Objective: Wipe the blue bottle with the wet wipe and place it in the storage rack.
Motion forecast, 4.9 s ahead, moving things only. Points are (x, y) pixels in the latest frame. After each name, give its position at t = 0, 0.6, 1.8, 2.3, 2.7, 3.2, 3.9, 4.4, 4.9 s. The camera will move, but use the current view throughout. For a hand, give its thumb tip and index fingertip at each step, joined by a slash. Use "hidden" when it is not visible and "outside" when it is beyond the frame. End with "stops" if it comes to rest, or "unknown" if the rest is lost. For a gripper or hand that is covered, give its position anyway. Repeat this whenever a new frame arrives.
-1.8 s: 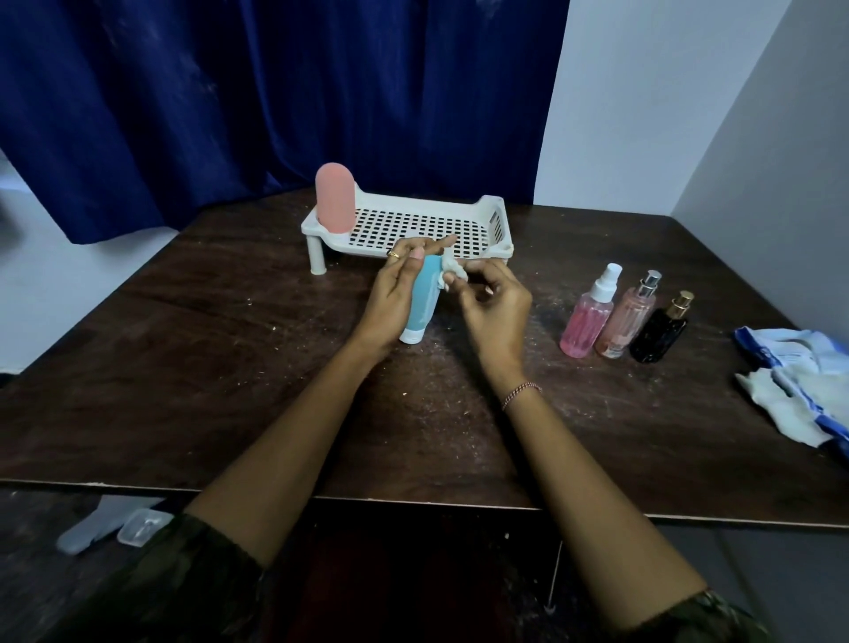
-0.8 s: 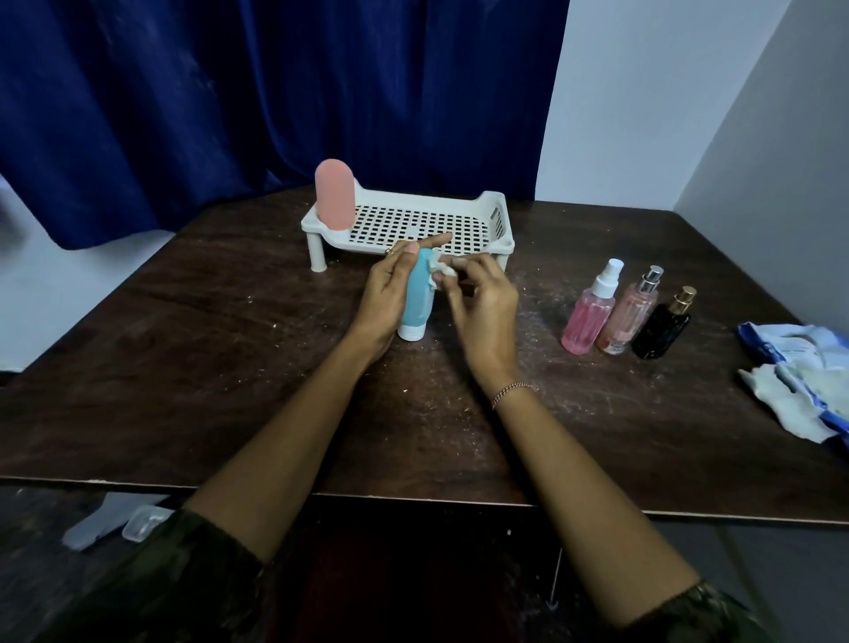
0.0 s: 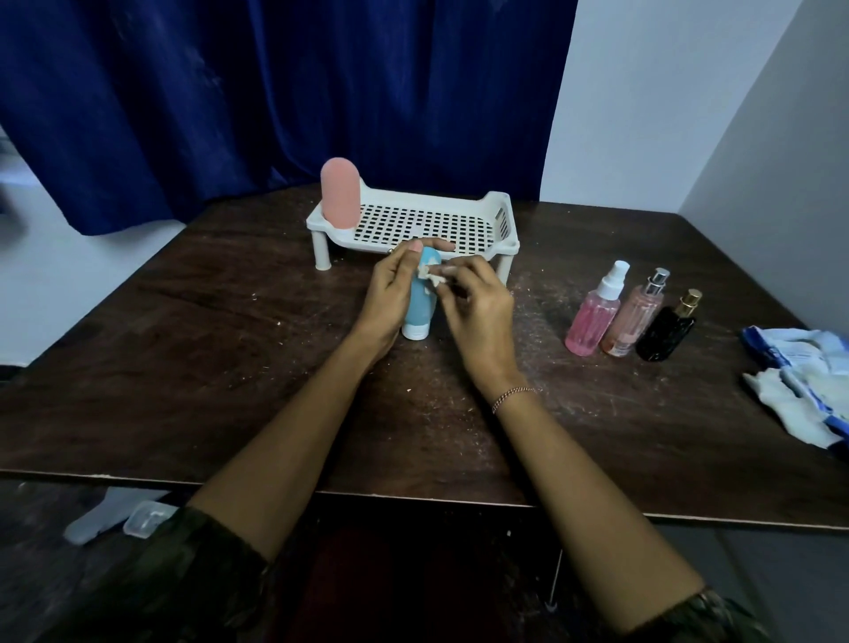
blue squeeze bottle: (422, 293) (420, 294) (413, 289) (414, 289) (415, 290) (412, 291) (385, 276) (383, 280) (363, 268)
crumpled white wet wipe: (430, 274) (433, 275) (424, 292) (423, 304) (429, 305) (432, 286) (414, 289) (412, 281) (408, 283)
left hand: (419, 246)/(450, 250) (415, 246)/(442, 255) (401, 241)/(427, 254) (404, 241)/(430, 255) (404, 240)/(431, 256) (395, 238)/(426, 256) (360, 226)/(379, 232) (365, 227)/(380, 233) (323, 233)/(350, 231)
right hand: (441, 279)/(440, 269) (440, 280)/(443, 269) (426, 297)/(430, 289) (426, 312)/(431, 302) (428, 316)/(435, 305) (439, 293)/(439, 283) (429, 294)/(418, 280) (419, 289)/(415, 278) (428, 292)/(417, 279)

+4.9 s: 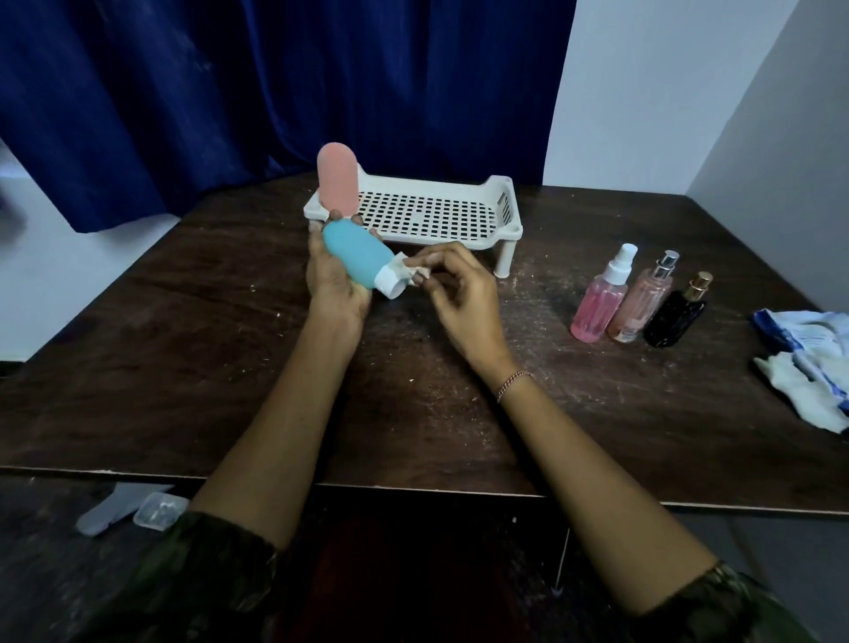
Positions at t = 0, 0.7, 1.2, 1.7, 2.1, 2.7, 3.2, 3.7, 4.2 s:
blue squeeze bottle: (362, 256) (367, 254) (402, 286) (382, 269) (384, 266) (411, 265) (404, 187) (377, 185) (374, 185)
crumpled white wet wipe: (409, 270) (384, 290) (423, 254) (413, 295) (421, 318) (428, 304) stops
left hand: (320, 220)/(347, 218) (328, 212)/(363, 211) (405, 222)/(439, 239) (357, 206)/(405, 214) (354, 203)/(398, 206) (395, 211)/(411, 194) (383, 220)/(377, 199) (378, 224)/(372, 201) (385, 223)/(376, 197)
right hand: (428, 279)/(417, 266) (404, 295)/(397, 282) (445, 258)/(439, 245) (416, 298)/(413, 283) (419, 298)/(417, 296) (415, 280)/(430, 261) (401, 199)/(421, 185) (382, 201)/(394, 183) (382, 202)/(394, 184)

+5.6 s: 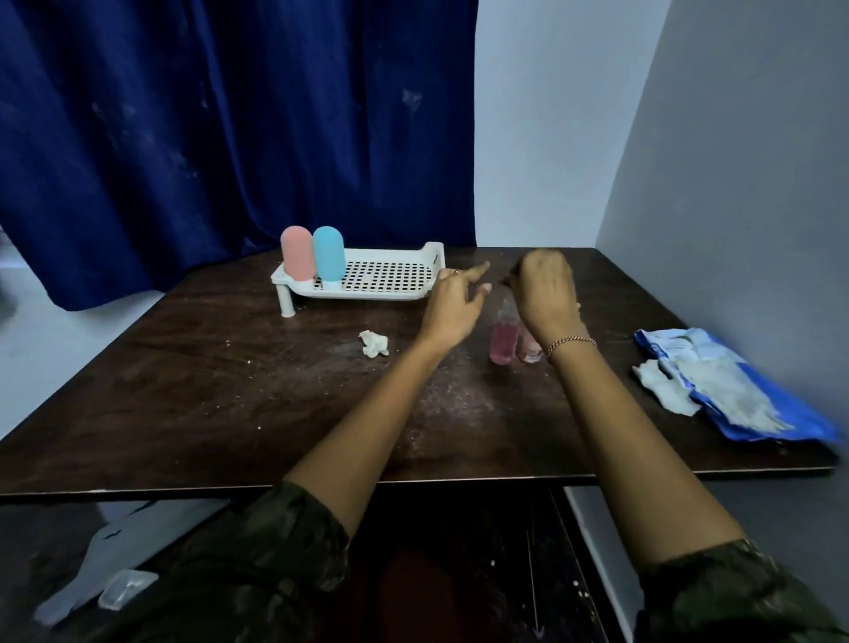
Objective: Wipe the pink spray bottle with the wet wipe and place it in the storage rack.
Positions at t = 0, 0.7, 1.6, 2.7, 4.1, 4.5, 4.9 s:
crumpled white wet wipe: (374, 343) (374, 343) (371, 345) (376, 295) (368, 318) (371, 306) (368, 323)
pink spray bottle with white cap: (505, 331) (450, 321) (375, 303) (374, 318) (376, 315) (376, 316) (369, 314)
left hand: (486, 289)/(485, 267) (451, 299)/(451, 284) (374, 285)/(365, 270) (374, 281)/(367, 275) (382, 284)/(372, 284) (379, 281)/(370, 282) (366, 278)/(361, 273)
right hand: (521, 276)/(524, 276) (461, 278)/(454, 267) (366, 360)/(366, 341) (389, 307)/(383, 297) (376, 335)/(374, 320) (377, 321)/(378, 310) (378, 325)/(376, 315)

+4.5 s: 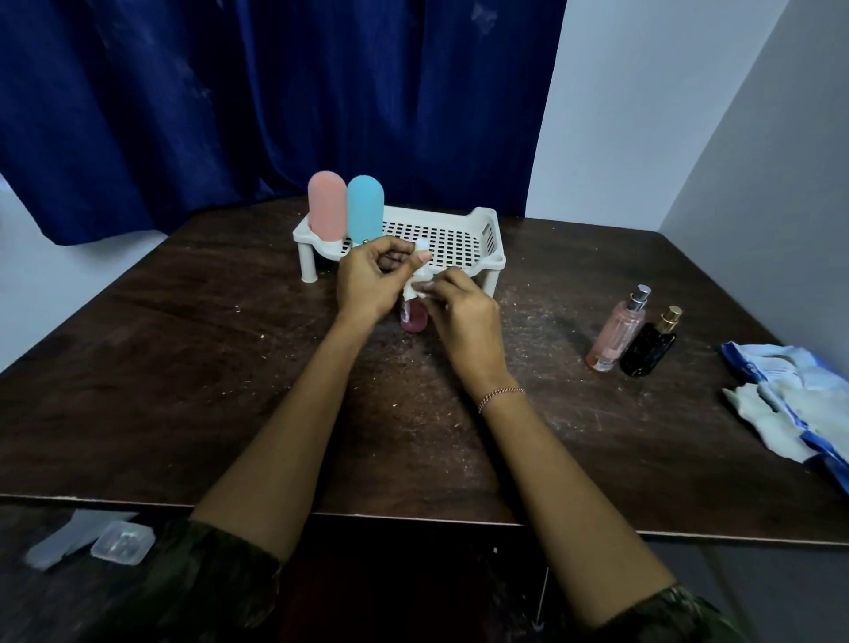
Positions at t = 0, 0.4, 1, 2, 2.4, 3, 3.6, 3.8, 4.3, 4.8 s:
crumpled white wet wipe: (417, 284) (410, 304) (412, 277) (408, 316) (409, 329) (409, 308) (414, 293) (424, 285) (423, 325) (435, 281)
pink spray bottle with white cap: (417, 294) (407, 290) (406, 299) (400, 291) (401, 292) (400, 289) (412, 287) (418, 296) (414, 289) (414, 300)
left hand: (425, 252)/(414, 251) (410, 247)/(402, 239) (409, 249)/(410, 246) (393, 253)/(404, 227) (402, 254)/(401, 224) (401, 254)/(395, 231) (412, 246)/(413, 228) (422, 249)/(426, 230) (416, 248)/(413, 245) (416, 244)/(408, 260)
right hand: (420, 301)/(422, 288) (419, 307)/(418, 293) (425, 288)/(421, 273) (417, 318)/(415, 307) (416, 332)/(415, 319) (412, 319)/(414, 307) (416, 299)/(417, 286) (421, 287)/(424, 280) (426, 330)/(422, 315) (436, 283)/(440, 274)

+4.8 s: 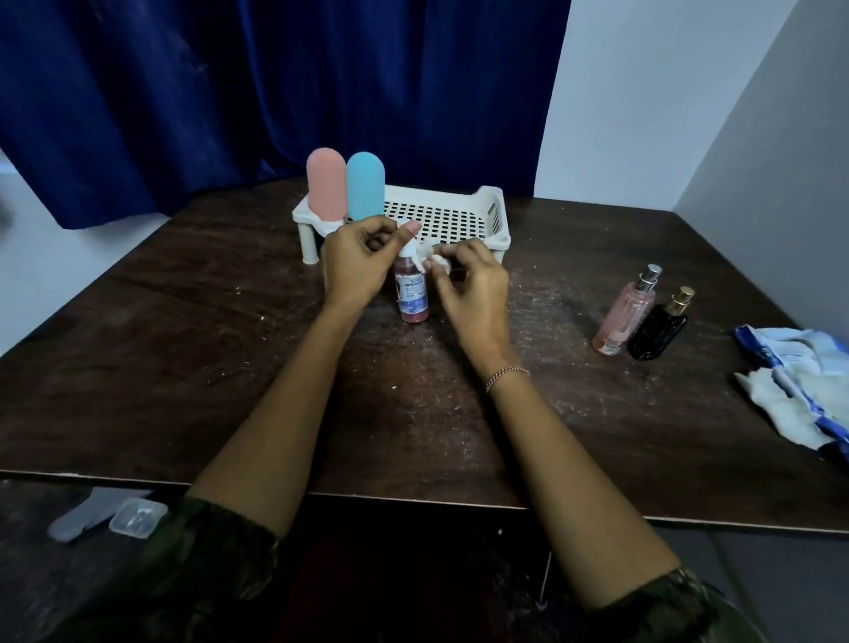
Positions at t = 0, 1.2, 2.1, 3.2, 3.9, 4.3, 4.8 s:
crumpled white wet wipe: (432, 260) (404, 300) (408, 310) (421, 281) (420, 268) (429, 249) (421, 248)
pink spray bottle with white cap: (411, 280) (404, 266) (402, 270) (402, 277) (382, 253) (391, 247) (383, 241)
left hand: (413, 221)/(406, 239) (413, 222)/(392, 240) (400, 220)/(397, 232) (385, 217)/(395, 235) (345, 222)/(367, 225) (364, 218)/(385, 221) (360, 222)/(373, 223)
right hand: (434, 262)/(438, 253) (407, 309)/(409, 293) (410, 312)/(410, 300) (428, 287)/(425, 272) (429, 278)/(428, 261) (435, 262)/(441, 248) (434, 261)/(437, 244)

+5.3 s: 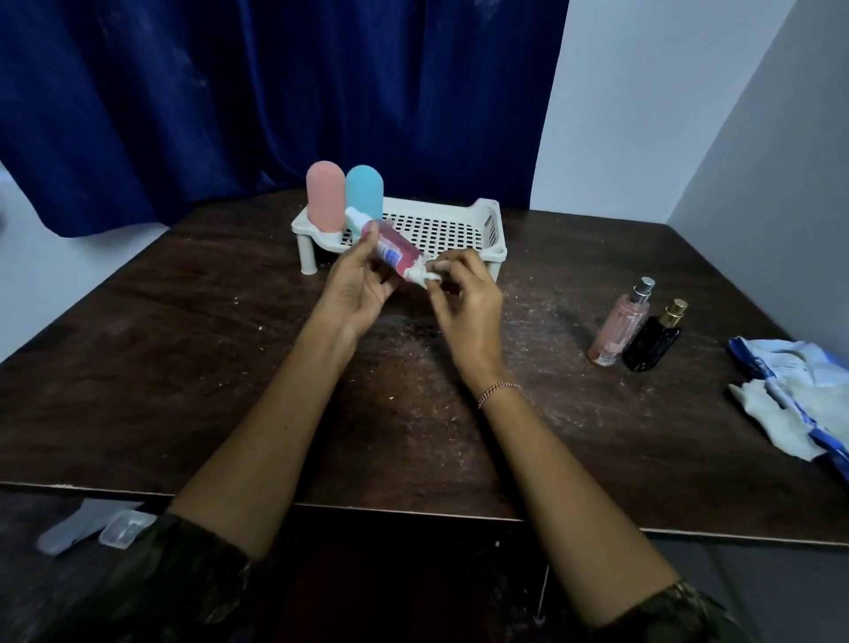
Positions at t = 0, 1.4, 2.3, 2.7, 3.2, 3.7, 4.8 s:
crumpled white wet wipe: (421, 273) (445, 248) (444, 255) (399, 291) (436, 257) (404, 279) (387, 297)
pink spray bottle with white cap: (390, 247) (423, 272) (416, 269) (391, 252) (410, 273) (393, 262) (374, 265)
left hand: (380, 227)/(393, 225) (414, 242)/(424, 249) (408, 234)/(434, 253) (376, 224)/(396, 232) (411, 233)/(422, 255) (386, 227)/(407, 247) (376, 225)/(397, 243)
right hand: (434, 277)/(434, 264) (455, 263)/(452, 250) (440, 269)/(447, 254) (401, 304)/(403, 292) (438, 269)/(444, 260) (407, 293)/(407, 280) (394, 308)/(393, 296)

